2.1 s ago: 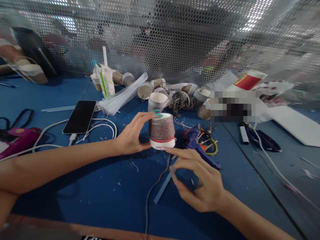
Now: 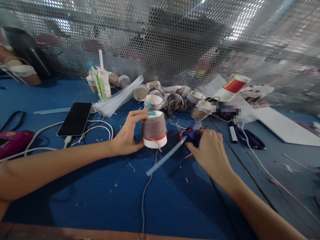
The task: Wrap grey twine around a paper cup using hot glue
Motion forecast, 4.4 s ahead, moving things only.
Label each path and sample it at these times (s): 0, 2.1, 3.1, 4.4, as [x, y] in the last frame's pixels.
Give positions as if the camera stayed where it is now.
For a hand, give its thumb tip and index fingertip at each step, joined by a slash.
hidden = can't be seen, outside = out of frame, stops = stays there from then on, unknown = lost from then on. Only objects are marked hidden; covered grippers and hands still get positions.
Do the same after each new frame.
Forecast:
blue hot glue gun: [193, 134] [197, 161] [188, 139] [185, 138]
grey twine strand: [150, 179] [150, 179] [150, 179] [173, 167]
left hand: [150, 139]/[152, 116] [150, 142]/[149, 113] [149, 140]/[147, 110] [148, 148]/[149, 114]
right hand: [186, 139]/[194, 136] [182, 156]/[189, 167] [181, 144]/[195, 142] [183, 142]/[194, 146]

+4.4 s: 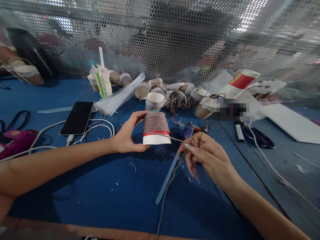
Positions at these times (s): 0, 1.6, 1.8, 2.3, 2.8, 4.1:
twine-wrapped paper cup: [156, 128] [157, 134] [157, 133] [157, 133] [158, 136] [153, 120]
grey twine strand: [175, 167] hidden [165, 177] [164, 172] [155, 170] [155, 170]
left hand: [150, 147]/[150, 112] [151, 147]/[157, 118] [150, 147]/[157, 118] [151, 147]/[156, 119] [149, 154]/[152, 117] [147, 131]/[146, 107]

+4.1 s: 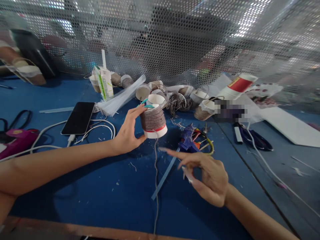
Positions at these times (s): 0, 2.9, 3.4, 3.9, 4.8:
blue hot glue gun: [189, 142] hidden [198, 169] [199, 163] [186, 148]
left hand: [148, 132]/[147, 108] [145, 133]/[153, 111] [146, 134]/[150, 110] [149, 135]/[147, 109] [153, 142]/[144, 106]

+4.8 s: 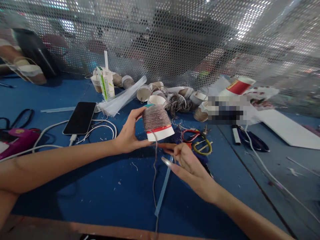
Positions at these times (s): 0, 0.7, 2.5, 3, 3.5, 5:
twine-wrapped paper cup: [158, 123] [160, 133] [152, 125] [154, 129] [157, 134] [159, 133]
grey twine strand: [155, 170] [180, 145] [185, 140] [180, 141] [173, 142] [177, 141]
left hand: [154, 142]/[147, 108] [149, 150]/[156, 117] [146, 142]/[148, 109] [146, 146]/[150, 112] [148, 148]/[153, 117] [153, 147]/[159, 118]
right hand: [169, 159]/[177, 158] [192, 142]/[203, 147] [228, 131]/[250, 134] [206, 145]/[207, 143] [202, 162]/[187, 159] [183, 179]/[181, 175]

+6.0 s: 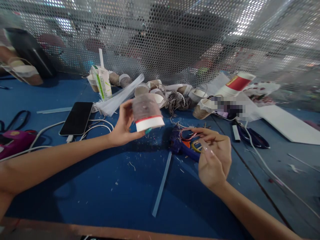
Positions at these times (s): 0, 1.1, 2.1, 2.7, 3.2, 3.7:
twine-wrapped paper cup: [147, 113] [156, 129] [156, 129] [156, 131] [156, 135] [152, 122]
grey twine strand: [173, 123] [173, 123] [165, 141] [154, 139] stops
left hand: [146, 135]/[136, 102] [154, 143]/[155, 113] [152, 141]/[152, 113] [152, 144]/[151, 112] [153, 151]/[157, 117] [153, 138]/[148, 109]
right hand: [198, 141]/[203, 141] [170, 158]/[187, 155] [186, 164]/[197, 167] [171, 156]/[181, 139] [166, 160]/[171, 154] [182, 157]/[184, 148]

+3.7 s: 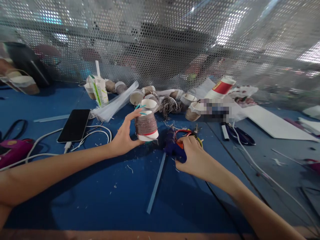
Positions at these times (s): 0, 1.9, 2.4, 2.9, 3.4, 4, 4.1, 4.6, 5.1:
blue hot glue gun: [174, 148] [181, 160] [186, 158] [191, 156] [192, 152] [180, 144] [177, 144] [172, 138] [172, 138]
grey twine strand: [154, 140] [154, 140] [154, 140] [154, 140] [154, 140] [154, 140] [154, 140] [151, 143] [163, 142]
left hand: [148, 141]/[142, 113] [145, 143]/[147, 119] [146, 141]/[144, 118] [148, 141]/[141, 117] [147, 142]/[140, 117] [145, 143]/[141, 116] [145, 144]/[139, 115] [143, 148]/[135, 116] [143, 146]/[141, 117]
right hand: [176, 157]/[178, 148] [172, 157]/[177, 167] [176, 157]/[183, 166] [178, 154]/[186, 163] [180, 151]/[187, 162] [178, 151]/[186, 141] [180, 152]/[186, 135] [147, 167]/[157, 151] [176, 144]/[183, 142]

